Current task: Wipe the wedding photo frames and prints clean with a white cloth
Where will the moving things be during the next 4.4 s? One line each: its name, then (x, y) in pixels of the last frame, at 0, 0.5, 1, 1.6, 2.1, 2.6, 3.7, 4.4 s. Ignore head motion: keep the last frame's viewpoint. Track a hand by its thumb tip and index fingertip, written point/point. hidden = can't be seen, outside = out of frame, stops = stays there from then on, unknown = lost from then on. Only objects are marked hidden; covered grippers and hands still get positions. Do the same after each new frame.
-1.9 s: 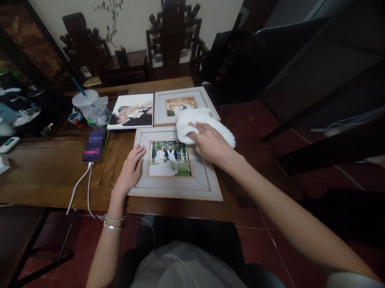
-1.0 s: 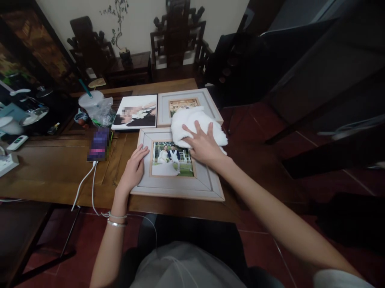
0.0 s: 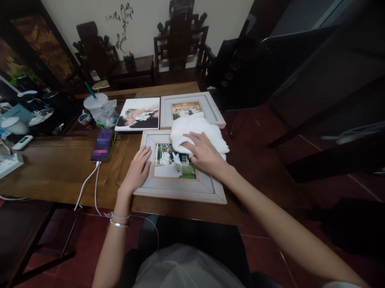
white cloth: (197, 136) (196, 171) (194, 146) (196, 140) (194, 175) (170, 138) (217, 183) (242, 194)
left hand: (151, 162)/(155, 150) (150, 161)/(155, 150) (149, 161)/(155, 150) (149, 161)/(155, 151) (148, 160)/(154, 149) (148, 154)/(149, 141) (150, 158)/(154, 149) (145, 163)/(155, 150)
right hand: (194, 153)/(180, 146) (199, 195)/(177, 186) (191, 165)/(175, 158) (191, 158)/(174, 149) (196, 197)/(172, 193) (157, 154)/(152, 149) (213, 207)/(191, 205) (225, 219)/(200, 209)

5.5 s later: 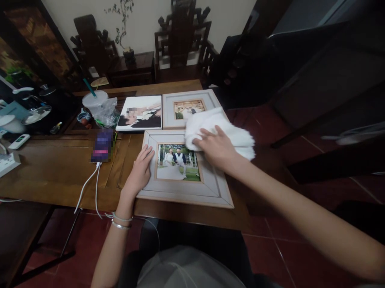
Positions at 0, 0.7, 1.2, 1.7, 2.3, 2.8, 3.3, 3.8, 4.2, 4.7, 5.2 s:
white cloth: (217, 134) (226, 147) (240, 187) (203, 135) (208, 171) (212, 166) (202, 145) (207, 192) (174, 155) (173, 179) (202, 188)
left hand: (147, 164)/(157, 151) (146, 163)/(157, 151) (146, 162)/(155, 149) (146, 162)/(156, 150) (147, 161)/(157, 151) (147, 162)/(157, 151) (147, 162)/(157, 151) (148, 162)/(157, 150) (149, 158)/(151, 144) (143, 152)/(151, 146) (151, 158)/(157, 152)
right hand: (207, 144)/(193, 144) (224, 163)/(205, 159) (240, 212)/(212, 204) (200, 151)/(184, 145) (208, 191)/(187, 186) (208, 185)/(190, 178) (199, 163)/(180, 156) (202, 217)/(180, 209) (158, 170)/(153, 167) (161, 201)/(151, 196) (192, 210)/(176, 210)

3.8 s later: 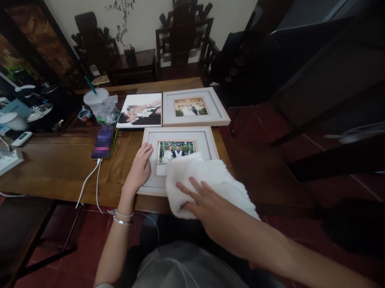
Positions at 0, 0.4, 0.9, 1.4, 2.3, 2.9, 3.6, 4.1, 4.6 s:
white cloth: (206, 187) (173, 151) (172, 175) (201, 184) (246, 191) (160, 128) (226, 141) (219, 131) (233, 175)
left hand: (148, 159)/(157, 147) (149, 154)/(151, 141) (143, 149)/(150, 143) (151, 155)/(156, 149) (152, 158)/(157, 148) (153, 158)/(160, 152) (146, 161)/(159, 150) (147, 159)/(159, 150) (150, 158)/(159, 149)
right hand: (200, 211)/(179, 204) (158, 167)/(152, 163) (160, 196)/(151, 191) (190, 205)/(175, 205) (236, 208)/(215, 203) (161, 143)/(154, 145) (222, 157)/(207, 156) (216, 150)/(202, 147) (230, 195)/(210, 192)

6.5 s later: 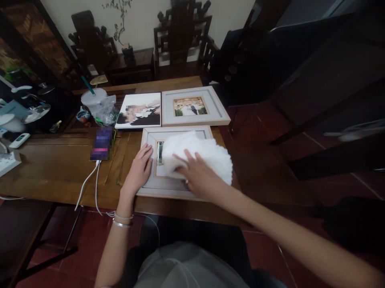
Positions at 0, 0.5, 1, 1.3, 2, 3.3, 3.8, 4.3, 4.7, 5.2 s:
white cloth: (197, 159) (199, 160) (195, 138) (194, 156) (171, 137) (248, 186) (192, 125) (215, 130) (237, 169) (203, 129)
left hand: (152, 159)/(156, 149) (152, 159)/(157, 149) (152, 159)/(157, 149) (152, 159)/(157, 149) (149, 155)/(150, 141) (151, 159)/(157, 151) stops
right hand: (193, 177)/(172, 169) (193, 181)/(175, 176) (193, 157)/(174, 151) (190, 178)/(171, 174) (164, 152)/(153, 152) (238, 203)/(212, 195) (187, 138)/(175, 135) (203, 138)/(193, 141) (234, 186)/(211, 186) (201, 146)/(186, 140)

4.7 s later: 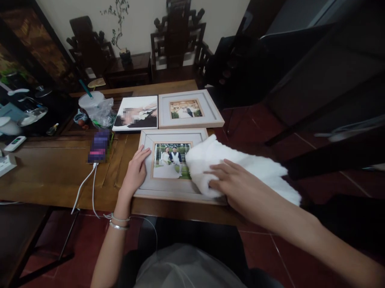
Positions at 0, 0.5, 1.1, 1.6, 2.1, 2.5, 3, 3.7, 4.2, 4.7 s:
white cloth: (232, 170) (199, 131) (206, 184) (195, 143) (193, 162) (191, 143) (185, 162) (187, 186) (178, 142) (171, 147)
left hand: (143, 161)/(154, 151) (144, 160)/(154, 154) (144, 161)/(155, 154) (143, 161)/(155, 154) (144, 161)/(155, 153) (144, 161)/(154, 153) (145, 161)/(154, 153) (145, 161)/(154, 153) (148, 158)/(150, 146) (147, 159)/(148, 144)
right hand: (229, 186)/(207, 186) (198, 147)/(183, 142) (204, 203)/(183, 200) (189, 158)/(176, 153) (192, 181)/(172, 177) (188, 163)/(171, 160) (190, 182)/(171, 182) (203, 208)/(170, 206) (176, 159)/(162, 160) (156, 163)/(151, 163)

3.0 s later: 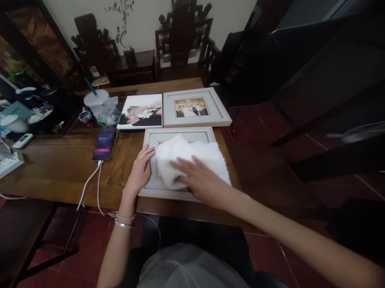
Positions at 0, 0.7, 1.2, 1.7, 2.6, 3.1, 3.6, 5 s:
white cloth: (190, 162) (192, 186) (183, 141) (176, 146) (220, 147) (221, 149) (199, 179) (175, 127)
left hand: (149, 159)/(159, 152) (149, 159)/(159, 151) (152, 156)/(154, 144) (151, 158)/(152, 142) (147, 160)/(154, 145) (148, 162)/(159, 150) (147, 161)/(158, 150) (151, 160)/(155, 146)
right hand: (195, 182)/(175, 181) (208, 208)/(175, 205) (180, 158)/(166, 159) (160, 162)/(155, 161) (224, 167)/(200, 166) (225, 170)/(204, 167) (192, 201)/(176, 200) (163, 140)/(159, 141)

